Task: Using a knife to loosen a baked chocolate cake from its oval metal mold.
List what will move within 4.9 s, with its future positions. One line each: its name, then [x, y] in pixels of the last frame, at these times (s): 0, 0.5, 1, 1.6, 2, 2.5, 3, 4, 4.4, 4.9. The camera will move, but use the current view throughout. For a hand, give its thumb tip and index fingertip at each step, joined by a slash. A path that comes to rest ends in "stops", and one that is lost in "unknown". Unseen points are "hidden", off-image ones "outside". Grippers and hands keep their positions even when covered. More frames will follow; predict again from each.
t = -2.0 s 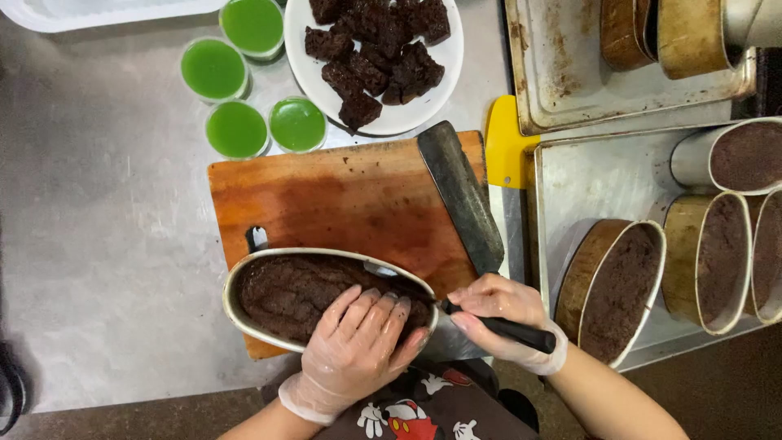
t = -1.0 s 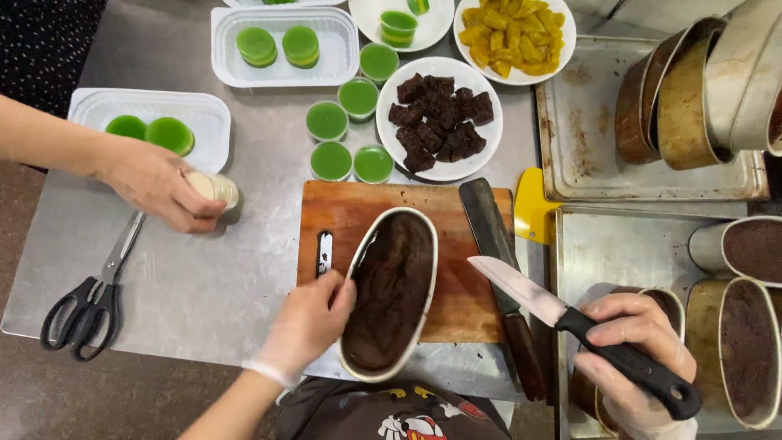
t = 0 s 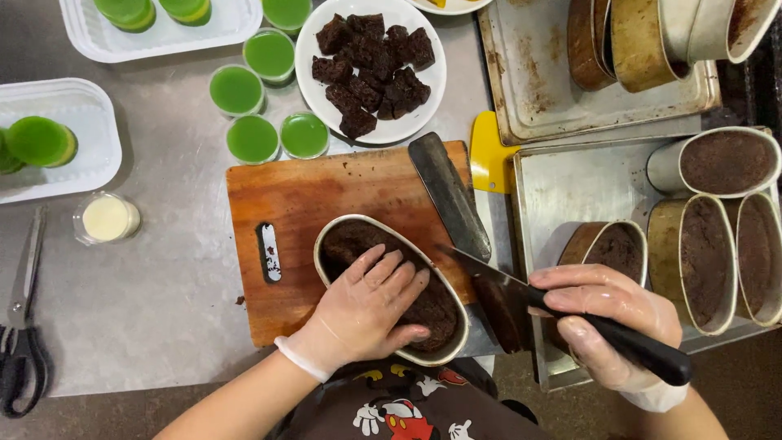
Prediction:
small black-handled knife: [547, 303] [501, 300] [430, 290] [447, 303] [480, 339] [575, 381] [580, 353] [491, 363] [486, 351] [481, 336]
left hand: [427, 331]/[424, 271] [423, 339]/[418, 281] [422, 333]/[413, 286] [418, 327]/[408, 285] [420, 328]/[411, 286] [423, 329]/[418, 284] [439, 347]/[430, 282] [441, 327]/[428, 291] [442, 330]/[424, 298] [442, 334]/[428, 296]
right hand: [565, 318]/[555, 298] [500, 321]/[497, 301] [423, 305]/[415, 283] [441, 312]/[446, 305] [469, 340]/[475, 334] [565, 386]/[566, 382] [583, 398]/[615, 363] [480, 361]/[493, 353] [488, 354]/[499, 356] [481, 343]/[492, 338]

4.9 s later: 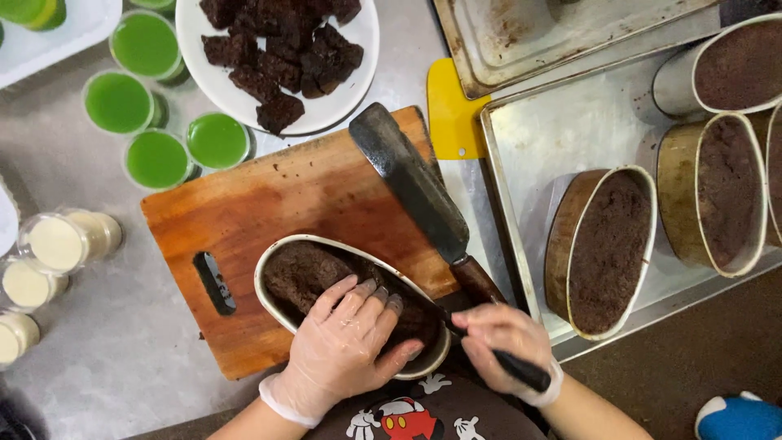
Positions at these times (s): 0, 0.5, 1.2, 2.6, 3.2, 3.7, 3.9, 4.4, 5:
oval metal mold with chocolate cake: [352, 306] [355, 309] [357, 313] [356, 320] [358, 322] [353, 326] [356, 327] [361, 319] [367, 321]
small black-handled knife: [464, 332] [461, 340] [463, 348] [444, 330] [428, 292] [443, 342] [444, 342] [422, 303] [426, 283]
left hand: [415, 344]/[396, 303] [418, 351]/[395, 312] [388, 341]/[376, 280] [388, 345]/[367, 309] [386, 345]/[364, 318] [357, 339]/[343, 288] [356, 336]/[341, 293] [357, 335]/[341, 292] [353, 327]/[343, 295]
right hand: [466, 338]/[476, 335] [455, 343]/[466, 339] [456, 368]/[467, 362] [434, 343]/[433, 337] [445, 299]/[442, 298] [443, 371]/[442, 358] [439, 372]/[436, 363] [424, 329]/[420, 320] [435, 296]/[427, 289]

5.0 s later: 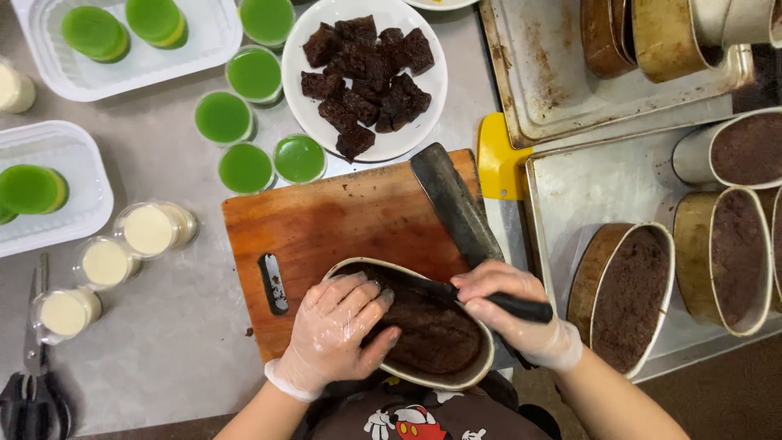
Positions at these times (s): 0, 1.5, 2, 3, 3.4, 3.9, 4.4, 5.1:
oval metal mold with chocolate cake: [408, 324] [390, 301] [395, 310] [368, 306] [365, 304] stops
small black-handled knife: [462, 295] [473, 355] [513, 384] [589, 349] [496, 325] [478, 336] [495, 340] [512, 346]
left hand: [394, 329]/[389, 298] [442, 345]/[430, 314] [440, 345]/[440, 314] [435, 354]/[437, 304] [441, 363]/[428, 294] [437, 348]/[424, 294] [438, 348]/[424, 293] [419, 336]/[435, 293]
right hand: [470, 307]/[463, 301] [460, 391]/[471, 374] [508, 412]/[518, 394] [598, 344]/[623, 340] [486, 356]/[492, 340] [464, 360]/[464, 335] [467, 337]/[481, 333] [518, 379]/[509, 359]

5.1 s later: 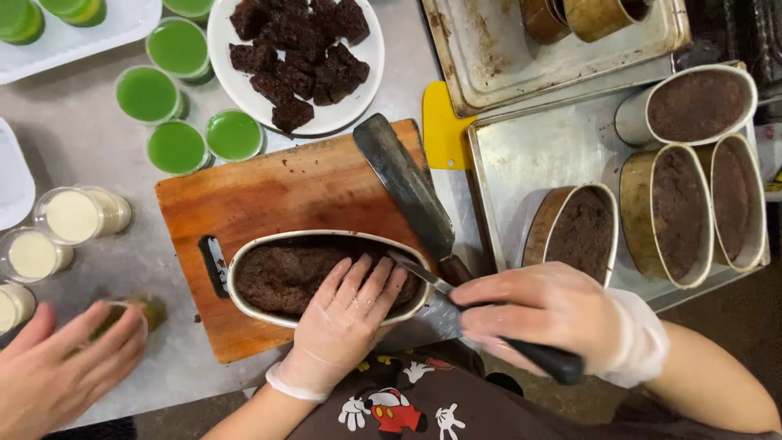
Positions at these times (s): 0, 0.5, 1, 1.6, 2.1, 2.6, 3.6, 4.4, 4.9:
oval metal mold with chocolate cake: [330, 280] [330, 283] [330, 281] [352, 303] [363, 303] [364, 303] [369, 301] [366, 302] [368, 307]
small black-handled knife: [474, 308] [460, 288] [535, 324] [564, 292] [517, 268] [420, 265] [386, 270] [509, 272] [445, 311]
left hand: [389, 313]/[401, 267] [391, 322]/[396, 270] [394, 319]/[399, 267] [321, 272]/[303, 279] [368, 294]/[333, 246] [402, 302]/[386, 246] [395, 298]/[379, 263] [384, 304]/[380, 253] [377, 308]/[378, 275]
right hand: [482, 340]/[471, 320] [466, 311]/[457, 295] [538, 366]/[571, 339] [580, 326]/[603, 305] [528, 297]/[538, 267] [411, 302]/[406, 274] [379, 279]/[378, 266] [529, 284]/[543, 266] [451, 330]/[452, 319]

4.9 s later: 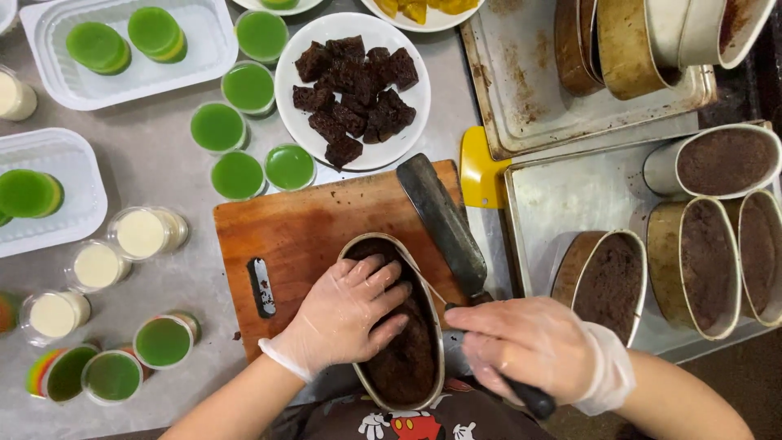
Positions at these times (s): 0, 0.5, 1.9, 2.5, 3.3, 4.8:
small black-handled knife: [470, 330] [439, 320] [433, 323] [451, 359] [525, 337] [459, 322]
right hand: [475, 350]/[478, 338] [437, 350]/[433, 327] [437, 364]/[442, 355] [448, 383]/[459, 376] [536, 397]/[561, 369] [451, 352]/[461, 336]

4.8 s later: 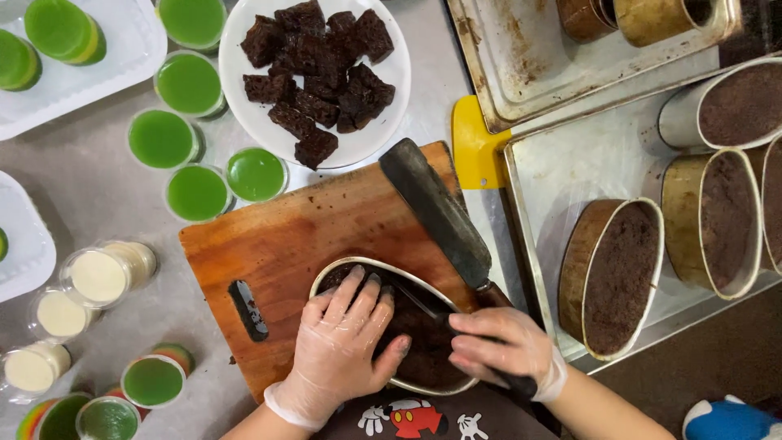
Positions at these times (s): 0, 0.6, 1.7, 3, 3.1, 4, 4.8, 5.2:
oval metal mold with chocolate cake: [396, 325] [400, 328] [402, 329] [402, 332] [402, 334] [403, 327] [375, 332] [370, 323]
small black-handled knife: [458, 326] [474, 328] [465, 295] [465, 315] [453, 315] [453, 281] [547, 314] [591, 347]
left hand: [404, 336]/[388, 295] [403, 336]/[389, 294] [402, 337]/[389, 303] [400, 341]/[390, 306] [399, 343]/[390, 308] [401, 339]/[391, 305] [371, 332]/[378, 301] [405, 310]/[376, 257]
right hand: [453, 358]/[461, 345] [479, 348]/[478, 335] [471, 305]/[469, 301] [466, 328]/[466, 322] [456, 343]/[459, 335] [464, 285]/[469, 285] [588, 347]/[576, 330] [596, 379]/[599, 338]

